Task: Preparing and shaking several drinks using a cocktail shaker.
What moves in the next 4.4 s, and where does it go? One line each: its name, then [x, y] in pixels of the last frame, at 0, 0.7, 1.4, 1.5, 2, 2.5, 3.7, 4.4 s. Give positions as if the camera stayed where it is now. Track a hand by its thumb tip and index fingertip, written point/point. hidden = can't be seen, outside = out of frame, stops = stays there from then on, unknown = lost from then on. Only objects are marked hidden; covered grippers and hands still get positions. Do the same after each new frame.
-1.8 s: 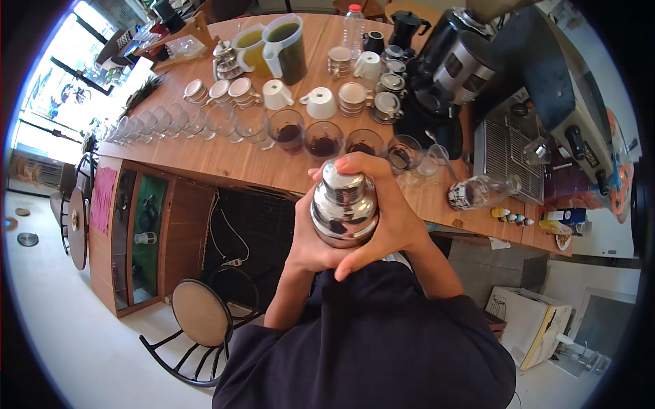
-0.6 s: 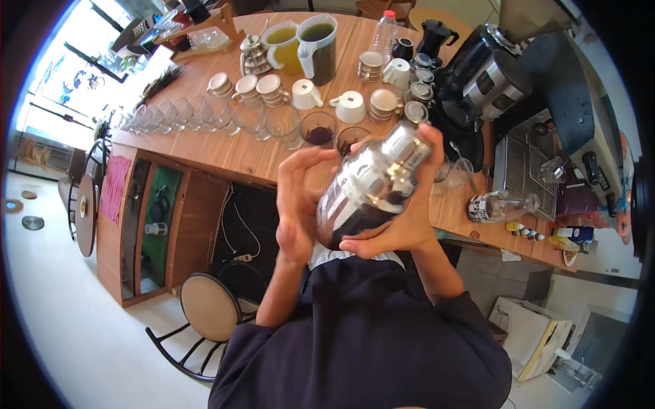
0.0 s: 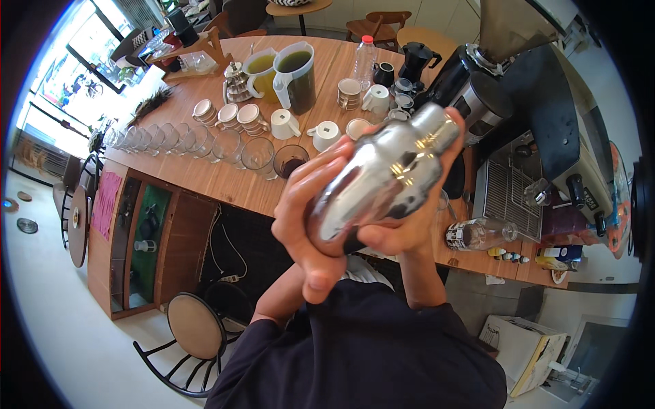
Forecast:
steel cocktail shaker cup: [353, 199] [252, 171] [248, 156] [247, 154] [245, 134] [309, 150] [317, 147] [344, 121]
domed steel shaker lid: [419, 141] [305, 130] [293, 114] [292, 112] [283, 101] hidden hidden hidden
left hand: [321, 301]/[334, 153] [263, 182]/[263, 129] [252, 144]/[234, 104] [208, 160]/[201, 102] [173, 178]/[190, 143] [185, 177]/[210, 144] [177, 174]/[208, 144] [179, 180]/[222, 139]
right hand: [366, 229]/[441, 111] [253, 175]/[345, 111] [248, 142]/[243, 126] [257, 139]/[250, 127] [238, 156]/[264, 95] [331, 124]/[301, 119] [348, 114]/[304, 101] [370, 97]/[331, 80]

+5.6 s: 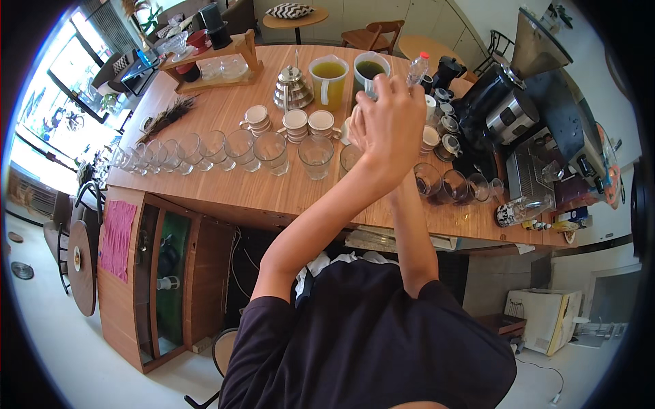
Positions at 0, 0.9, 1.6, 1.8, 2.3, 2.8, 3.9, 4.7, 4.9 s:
steel cocktail shaker cup: hidden hidden [332, 151] [370, 161] [353, 190] [297, 268] [325, 224] [341, 189] [341, 187]
domed steel shaker lid: hidden hidden [338, 124] [393, 141] [357, 163] [297, 255] [400, 221] [393, 223] [393, 224]
left hand: [412, 112]/[404, 93] [405, 76]/[399, 79] [307, 160]/[316, 148] [374, 169]/[358, 154] [364, 233]/[330, 174] [300, 258]/[294, 223] [348, 251]/[332, 198] [357, 201]/[330, 173] [355, 199]/[330, 172]
right hand: [387, 106]/[383, 86] [400, 99]/[387, 83] [320, 162]/[347, 95] [389, 151]/[379, 136] [344, 202]/[363, 133] [281, 270]/[284, 237] [386, 233]/[397, 214] [382, 232]/[390, 217] [381, 232]/[390, 217]

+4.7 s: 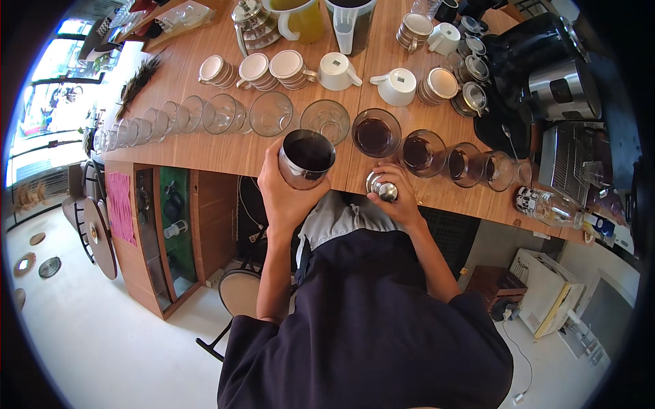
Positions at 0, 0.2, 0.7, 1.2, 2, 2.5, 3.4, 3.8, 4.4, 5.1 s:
steel cocktail shaker cup: [305, 160] [305, 157] [304, 155] [303, 156] [301, 156] [301, 155] [301, 155] [297, 175] [284, 180] [271, 174]
domed steel shaker lid: [383, 187] [382, 187] [381, 186] [381, 186] [381, 185] [381, 185] [382, 185] [381, 186] [364, 183] [334, 162]
left hand: [326, 173]/[291, 140] [323, 171]/[290, 138] [319, 170]/[290, 138] [321, 172]/[289, 140] [319, 173]/[286, 142] [322, 173]/[286, 137] [318, 172]/[287, 138] [322, 188]/[283, 151] [303, 194]/[276, 156] [284, 192]/[273, 153]
right hand: [368, 195]/[379, 179] [367, 195]/[379, 179] [368, 193]/[379, 177] [368, 192]/[379, 177] [368, 191]/[379, 175] [368, 191]/[379, 175] [368, 189]/[379, 175] [367, 191]/[379, 176] [356, 188]/[367, 174] [324, 166]/[346, 149]

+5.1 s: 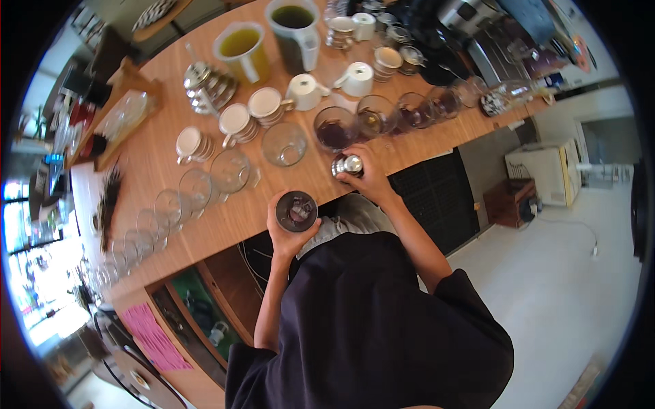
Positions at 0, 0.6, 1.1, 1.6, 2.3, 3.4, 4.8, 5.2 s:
steel cocktail shaker cup: [297, 212] [307, 211] [321, 213] [288, 205] [235, 241] [286, 246] stops
printed glass carafe: [507, 98] [507, 98] [506, 96] [549, 94] [278, 235] [298, 279] [272, 295] [264, 297]
left hand: [318, 220]/[288, 192] [333, 203]/[286, 193] [343, 198]/[299, 204] [317, 192]/[262, 194] [269, 243]/[200, 217] [310, 256]/[265, 213] [309, 253]/[264, 210] [310, 251]/[264, 208]
right hand: [338, 177]/[347, 153] [485, 110]/[517, 123] [486, 92]/[512, 94] [524, 96]/[552, 84] [375, 202]/[302, 145] [425, 249]/[372, 193] [439, 246]/[379, 189] [437, 244]/[379, 186]

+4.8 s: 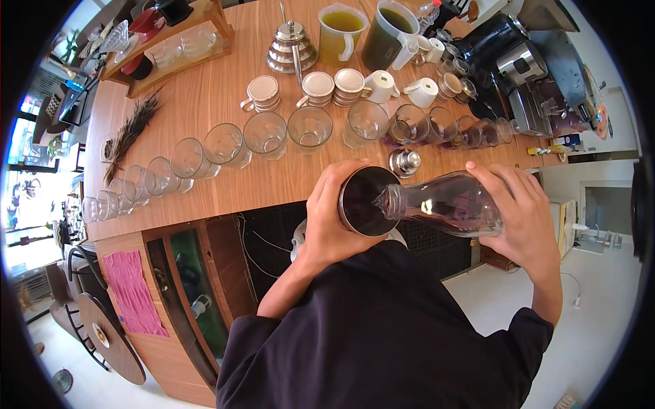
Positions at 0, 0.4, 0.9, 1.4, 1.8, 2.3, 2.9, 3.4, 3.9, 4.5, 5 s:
steel cocktail shaker cup: [368, 201] [368, 200] [394, 188] [437, 179] [438, 178] [396, 187] [339, 182] [314, 180] [330, 185] [374, 190] [365, 196]
domed steel shaker lid: [404, 163] [404, 163] [404, 163] [404, 163] [404, 163] [404, 163] [404, 163] [402, 160] [404, 169] [411, 166] [383, 183]
printed glass carafe: [448, 203] [449, 201] [480, 183] [547, 161] [551, 152] [533, 143] stops
left hand: [382, 219]/[366, 161] [383, 217]/[365, 159] [406, 205]/[393, 149] [447, 195]/[436, 146] [457, 192]/[427, 150] [421, 187]/[371, 168] [370, 182]/[322, 159] [344, 188]/[304, 153] [356, 193]/[316, 158] [399, 200]/[357, 158] [386, 211]/[347, 163]
right hand: [490, 233]/[474, 167] [487, 231]/[475, 165] [490, 225]/[487, 161] [507, 196]/[526, 153] [528, 157]/[548, 152] [512, 144]/[533, 145] [518, 155]/[531, 170] [386, 188]/[396, 168] [394, 177]/[412, 156] [391, 202]/[399, 154] [357, 219]/[392, 164]

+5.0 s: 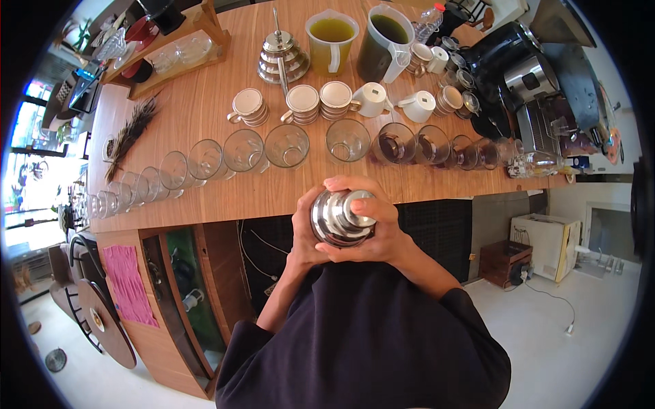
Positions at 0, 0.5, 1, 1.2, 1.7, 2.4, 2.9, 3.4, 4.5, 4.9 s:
steel cocktail shaker cup: [333, 224] [328, 219] [358, 205] [386, 197] [440, 190] [442, 187] [422, 208] [413, 221] [367, 205] [363, 215]
domed steel shaker lid: [349, 214] [349, 206] [378, 184] [416, 168] [492, 171] [497, 158] [482, 167] [460, 219] [421, 207] [464, 183]
left hand: [360, 236]/[321, 186] [349, 229]/[325, 180] [379, 214]/[343, 165] [404, 216]/[355, 151] [377, 211]/[340, 154] [311, 216]/[314, 161] [333, 223]/[333, 165] [400, 266]/[394, 189] [396, 224]/[369, 163] [385, 233]/[353, 183]
right hand: [322, 246]/[349, 201] [309, 239]/[368, 192] [344, 227]/[388, 165] [379, 212]/[421, 141] [424, 208]/[505, 155] [489, 183]/[458, 138] [460, 204]/[472, 145] [401, 250]/[468, 204] [386, 208]/[399, 184] [479, 186]/[469, 157]

